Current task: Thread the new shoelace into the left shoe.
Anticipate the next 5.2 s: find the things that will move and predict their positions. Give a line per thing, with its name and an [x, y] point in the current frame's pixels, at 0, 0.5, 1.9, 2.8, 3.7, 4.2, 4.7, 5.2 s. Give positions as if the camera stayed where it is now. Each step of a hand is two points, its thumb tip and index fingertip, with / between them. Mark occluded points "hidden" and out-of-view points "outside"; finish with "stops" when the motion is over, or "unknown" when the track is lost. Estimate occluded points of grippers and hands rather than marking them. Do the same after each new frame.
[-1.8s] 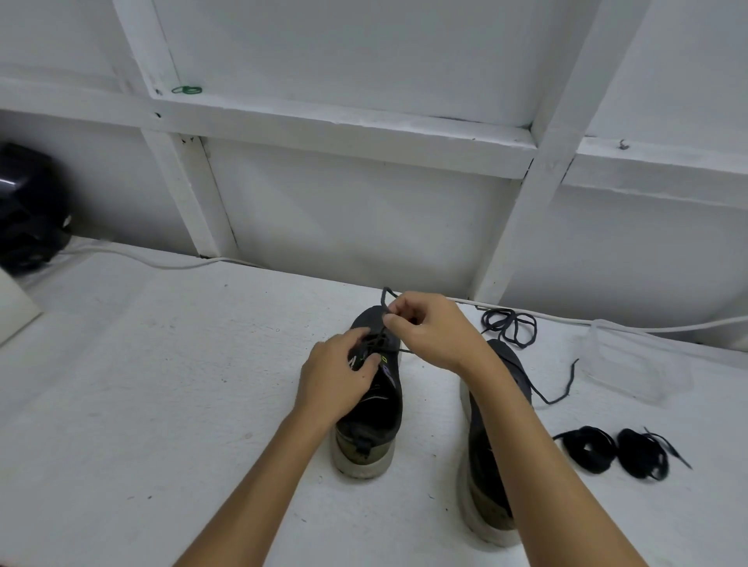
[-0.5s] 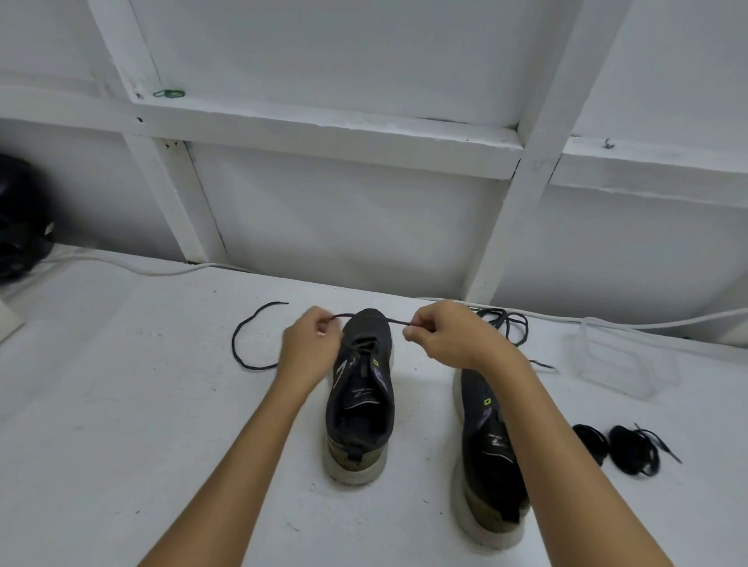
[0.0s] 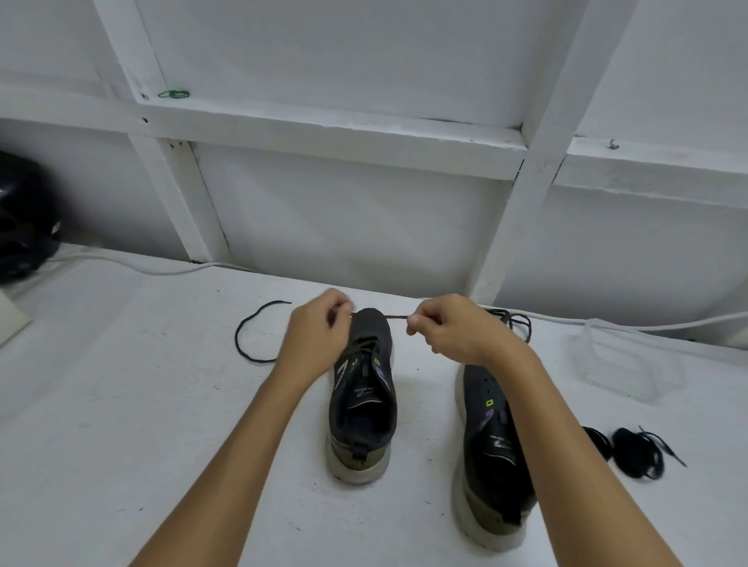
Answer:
black shoelace: [368, 317] [342, 301] [342, 314] [336, 321] [341, 322] [339, 325] [338, 325] [327, 325]
left hand: [347, 307]/[353, 315] [322, 299]/[331, 304] [365, 354]/[369, 357] [377, 356]/[377, 356] [358, 348]/[362, 352] [359, 348]/[348, 354] [368, 364]/[356, 366] [343, 332]/[326, 335]
right hand: [409, 317]/[409, 338] [409, 316]/[406, 338] [384, 355]/[388, 352] [387, 350]/[377, 355] [394, 358]/[388, 370] [390, 364]/[386, 400] [397, 364]/[392, 401] [401, 366]/[394, 400]

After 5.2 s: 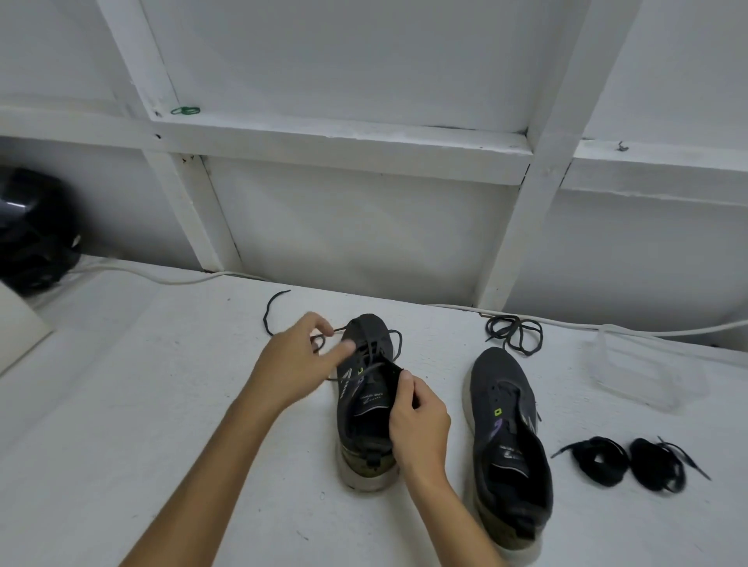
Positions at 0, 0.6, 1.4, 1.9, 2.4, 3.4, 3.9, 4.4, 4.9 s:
black shoelace: [333, 333] [339, 332] [361, 317] [375, 318] [387, 331] [374, 331] [372, 345] [367, 348] [370, 351]
left hand: [350, 340]/[332, 344] [343, 324]/[341, 338] [382, 335]/[367, 351] [376, 307]/[373, 296] [351, 338]/[354, 356] [309, 333]/[314, 356] [324, 372]/[333, 382] [331, 367]/[336, 363] [350, 369]/[353, 364]
right hand: [408, 374]/[401, 409] [409, 375]/[395, 401] [427, 299]/[418, 304] [395, 323]/[382, 327] [405, 308]/[391, 320] [410, 322]/[407, 315] [394, 318]/[379, 323] [379, 372]/[370, 365] [364, 373]/[361, 364]

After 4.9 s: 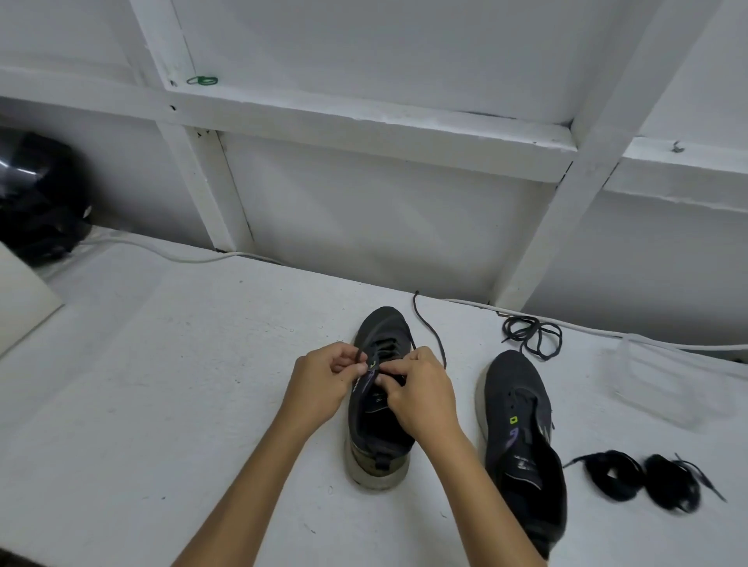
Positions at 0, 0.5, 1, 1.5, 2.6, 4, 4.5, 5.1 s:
black shoelace: [386, 348] [386, 350] [388, 349] [386, 348] [397, 350] [404, 354] [365, 361] [387, 346]
left hand: [364, 365]/[367, 361] [362, 367]/[365, 363] [365, 365]/[368, 359] [379, 381]/[381, 355] [361, 377]/[365, 353] [386, 374]/[389, 347] [285, 318]/[293, 328] [407, 353]/[410, 338]
right hand: [378, 370]/[376, 360] [375, 369]/[373, 358] [377, 370]/[375, 359] [381, 370]/[376, 369] [416, 325]/[415, 333] [421, 330]/[419, 352] [440, 339]/[433, 317] [411, 341]/[417, 349]

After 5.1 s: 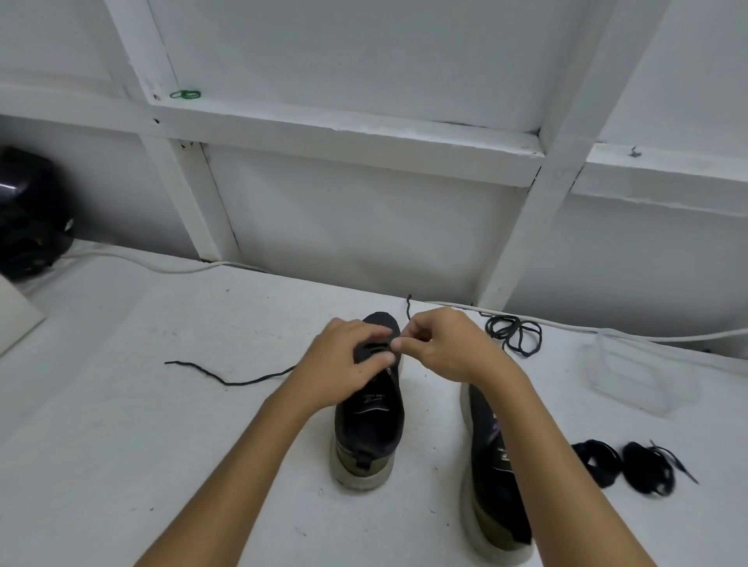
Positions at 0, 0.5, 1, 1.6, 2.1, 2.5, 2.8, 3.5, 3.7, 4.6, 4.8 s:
black shoelace: [372, 347] [388, 338] [386, 343] [335, 350] [339, 335] [347, 341] [350, 338] [372, 347] stops
left hand: [392, 353]/[394, 339] [376, 348]/[392, 303] [395, 346]/[399, 341] [309, 325]/[313, 332] [309, 301]/[311, 310] [320, 334]/[307, 313] [390, 362]/[385, 371] [384, 378]/[385, 371] [384, 377]/[384, 370] [378, 379]/[388, 367] [381, 378]/[385, 376]
right hand: [395, 341]/[401, 348] [428, 334]/[425, 350] [404, 340]/[407, 356] [426, 354]/[411, 368] [411, 341]/[404, 356] [410, 359]/[407, 388] [415, 352]/[401, 362] [393, 373]/[391, 370] [398, 374]/[393, 376] [402, 375]/[395, 379] [391, 367]/[382, 371]

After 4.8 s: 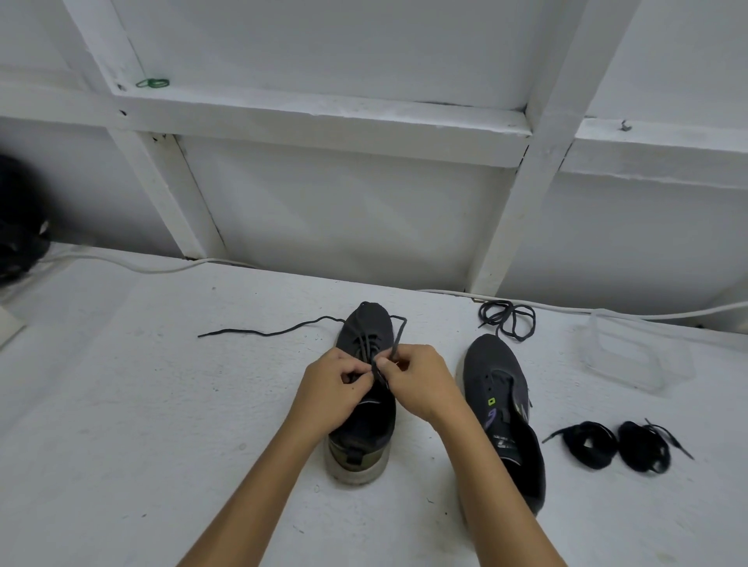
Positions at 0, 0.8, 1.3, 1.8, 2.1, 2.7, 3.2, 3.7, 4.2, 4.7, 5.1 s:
black shoelace: [365, 340] [359, 342] [357, 342] [362, 343] [366, 343] [357, 340] [347, 349] [364, 336] [362, 333] [366, 322] [376, 342]
left hand: [373, 371]/[377, 368] [353, 355]/[359, 362] [334, 331]/[341, 340] [374, 364]/[371, 355] [361, 327]/[365, 336] [366, 351]/[359, 363] [357, 323]/[357, 343] [357, 332]/[353, 343] [348, 327]/[353, 335] [353, 311]/[363, 323] [313, 341]/[318, 359]
right hand: [382, 359]/[373, 363] [371, 358]/[403, 342] [378, 371]/[370, 368] [384, 372]/[374, 366] [394, 371]/[381, 390] [400, 369]/[390, 399] [359, 357]/[356, 346] [418, 321]/[409, 320] [404, 328]/[397, 319] [377, 318]/[365, 332] [441, 356]/[453, 321]

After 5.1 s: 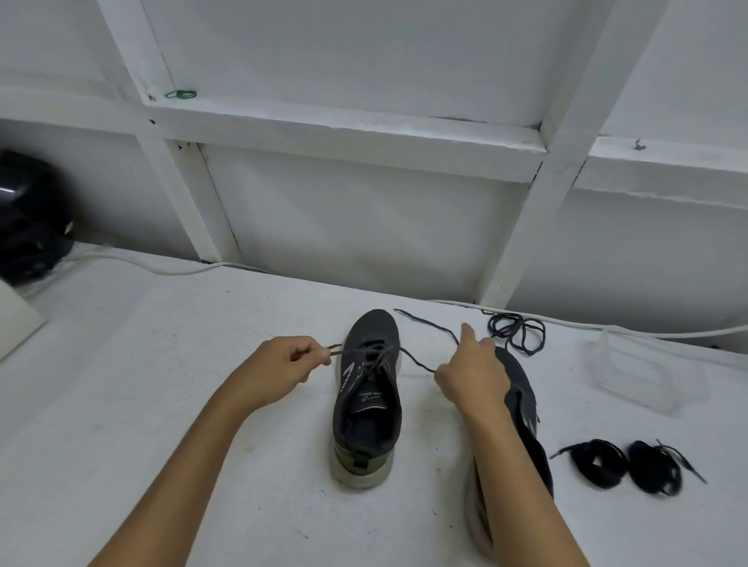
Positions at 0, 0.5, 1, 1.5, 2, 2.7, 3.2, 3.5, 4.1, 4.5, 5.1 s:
left hand: [324, 347]/[328, 365] [329, 344]/[335, 359] [277, 380]/[272, 404] [331, 352]/[337, 351] [345, 371]/[345, 364] [348, 377]/[350, 370] [351, 380]/[357, 370] [348, 395]/[357, 370] [349, 391]/[356, 375] [349, 384]/[356, 378] [351, 382]/[355, 370]
right hand: [450, 367]/[463, 332] [407, 321]/[397, 327] [417, 334]/[417, 333] [373, 362]/[374, 380] [362, 379]/[356, 386] [366, 378]/[355, 383] [360, 385]/[354, 383] [362, 383]/[356, 386] [405, 363]/[395, 375] [369, 375]/[365, 391] [376, 385]/[371, 391]

